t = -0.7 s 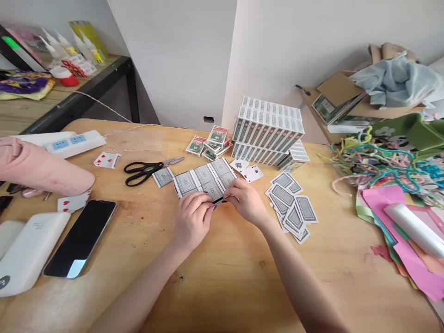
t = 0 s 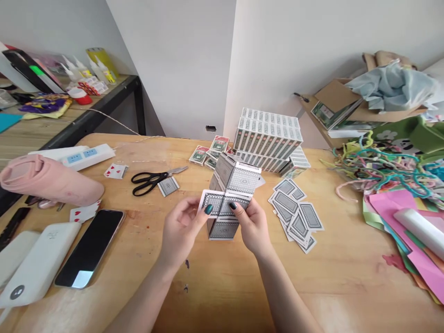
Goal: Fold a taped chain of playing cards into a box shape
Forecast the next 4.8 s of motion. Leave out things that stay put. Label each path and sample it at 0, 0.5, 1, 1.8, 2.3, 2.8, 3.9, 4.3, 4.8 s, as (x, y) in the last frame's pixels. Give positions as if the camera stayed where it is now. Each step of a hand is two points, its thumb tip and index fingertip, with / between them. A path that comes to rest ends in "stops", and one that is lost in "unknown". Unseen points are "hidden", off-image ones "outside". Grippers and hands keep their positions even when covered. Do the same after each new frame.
taped chain of playing cards: (230, 194) (231, 201) (227, 202) (217, 199) (217, 193) (230, 192) (225, 197) (229, 209) (231, 211)
left hand: (211, 208)/(209, 202) (210, 201)/(210, 207) (218, 208)/(211, 205) (207, 218)/(204, 214) (209, 220)/(207, 222) (215, 222)/(218, 226) (207, 214)/(212, 214) (210, 201)/(208, 216) (213, 203)/(215, 214)
right hand: (232, 202)/(227, 198) (233, 200)/(226, 192) (231, 203)/(245, 202) (222, 217)/(237, 218) (227, 221)/(229, 221) (231, 227)/(227, 226) (237, 217)/(230, 215) (242, 206)/(237, 200) (242, 208)/(237, 202)

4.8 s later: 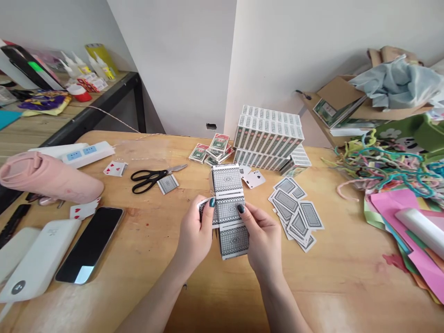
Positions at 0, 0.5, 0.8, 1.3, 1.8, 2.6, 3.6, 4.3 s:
taped chain of playing cards: (230, 210) (231, 209) (229, 209) (230, 210) (232, 214) (230, 220) (227, 242) (216, 237)
left hand: (212, 201)/(214, 212) (215, 199)/(212, 216) (212, 200)/(207, 217) (214, 200)/(214, 216) (217, 201)/(220, 215) (211, 196)/(210, 207) (224, 193)/(231, 192) (212, 179)/(211, 195)
right hand: (241, 207)/(236, 200) (242, 205)/(238, 199) (242, 205)/(239, 199) (243, 199)/(238, 197) (236, 202)/(231, 208) (233, 208)/(229, 206) (226, 218)/(226, 228) (231, 239)/(231, 201)

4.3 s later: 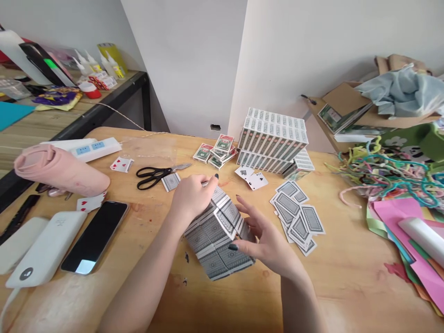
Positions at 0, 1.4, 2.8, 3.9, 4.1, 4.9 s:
taped chain of playing cards: (218, 235) (226, 240) (232, 211) (229, 214) (226, 218) (218, 205)
left hand: (216, 178)/(213, 194) (195, 195)/(196, 203) (219, 193)/(219, 207) (221, 194)/(214, 187) unknown
right hand: (232, 237)/(233, 201) (226, 211)/(223, 213) (239, 193)/(233, 198) (241, 200)/(232, 199) (241, 207)/(235, 204) (233, 206)/(239, 184)

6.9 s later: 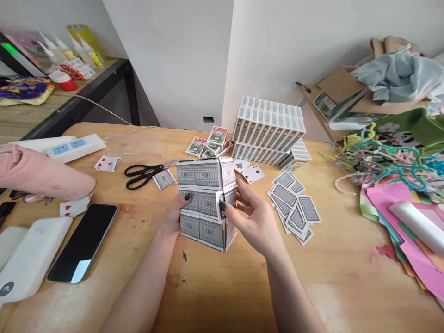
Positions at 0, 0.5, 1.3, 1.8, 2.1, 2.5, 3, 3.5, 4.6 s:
taped chain of playing cards: (207, 203) (209, 206) (208, 199) (210, 203) (211, 204) (209, 205) (209, 205) (212, 212) (209, 200)
right hand: (224, 208)/(230, 176) (227, 211)/(222, 191) (227, 202)/(236, 173) (226, 206)/(233, 176) (227, 204)/(235, 176) (231, 207)/(232, 175) (230, 203)/(235, 176) (230, 204)/(228, 184) (231, 203)/(235, 181)

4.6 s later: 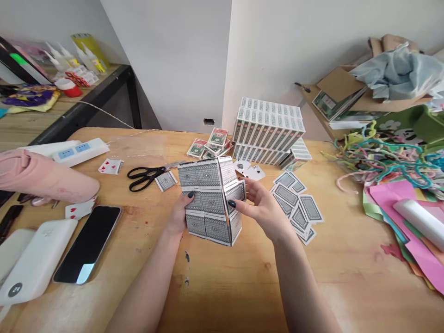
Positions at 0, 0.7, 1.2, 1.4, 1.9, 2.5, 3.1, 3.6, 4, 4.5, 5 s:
taped chain of playing cards: (211, 201) (210, 200) (209, 203) (208, 203) (209, 201) (212, 204) (231, 196) (235, 199) stops
left hand: (195, 193)/(200, 189) (195, 194)/(202, 185) (192, 197)/(198, 194) (191, 197)/(198, 194) (192, 196)/(199, 193) (194, 196)/(200, 194) (219, 193)/(222, 184) (223, 194)/(222, 185) (217, 198)/(221, 184) (218, 197)/(227, 184) (218, 202)/(222, 187)
right hand: (232, 203)/(236, 181) (230, 203)/(239, 180) (227, 210)/(236, 181) (227, 210)/(237, 180) (229, 205)/(242, 180) (226, 209)/(240, 184) (238, 188)/(241, 186) (245, 189)/(240, 187) (240, 184)/(240, 193) (248, 182)/(250, 200) (247, 182)/(249, 202)

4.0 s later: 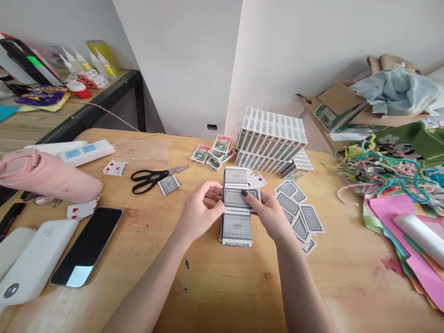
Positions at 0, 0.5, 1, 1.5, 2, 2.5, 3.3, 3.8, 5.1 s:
taped chain of playing cards: (237, 205) (237, 206) (235, 208) (242, 209) (242, 208) (243, 207) (247, 208) (244, 212) (233, 214)
left hand: (220, 205)/(224, 191) (222, 204)/(230, 191) (221, 209)/(226, 193) (231, 201)/(228, 185) (231, 206)/(234, 186) (231, 205)/(239, 194) (235, 199)/(237, 197) (238, 202)/(238, 193) (228, 206)/(239, 199)
right hand: (244, 192)/(243, 200) (251, 190)/(252, 208) (250, 190)/(251, 210) (248, 198)/(246, 204) (250, 199)/(245, 200) (255, 190)/(252, 205) (254, 197)/(251, 198) (254, 209)/(247, 202) (240, 207)/(236, 205)

